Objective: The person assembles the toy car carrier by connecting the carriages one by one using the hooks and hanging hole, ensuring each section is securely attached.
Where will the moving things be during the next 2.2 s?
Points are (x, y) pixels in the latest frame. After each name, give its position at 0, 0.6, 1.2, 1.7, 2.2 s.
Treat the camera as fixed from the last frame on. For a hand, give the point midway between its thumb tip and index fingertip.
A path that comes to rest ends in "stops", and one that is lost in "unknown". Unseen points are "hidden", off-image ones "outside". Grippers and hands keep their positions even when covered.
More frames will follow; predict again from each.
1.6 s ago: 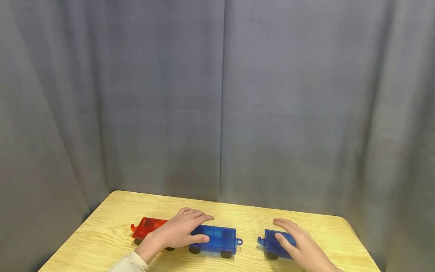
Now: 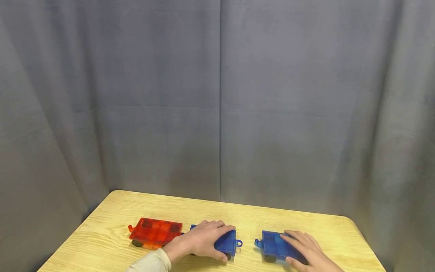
blue toy carriage: (287, 247) (280, 247) (271, 246) stops
right hand: (279, 240) (273, 239) (265, 239) stops

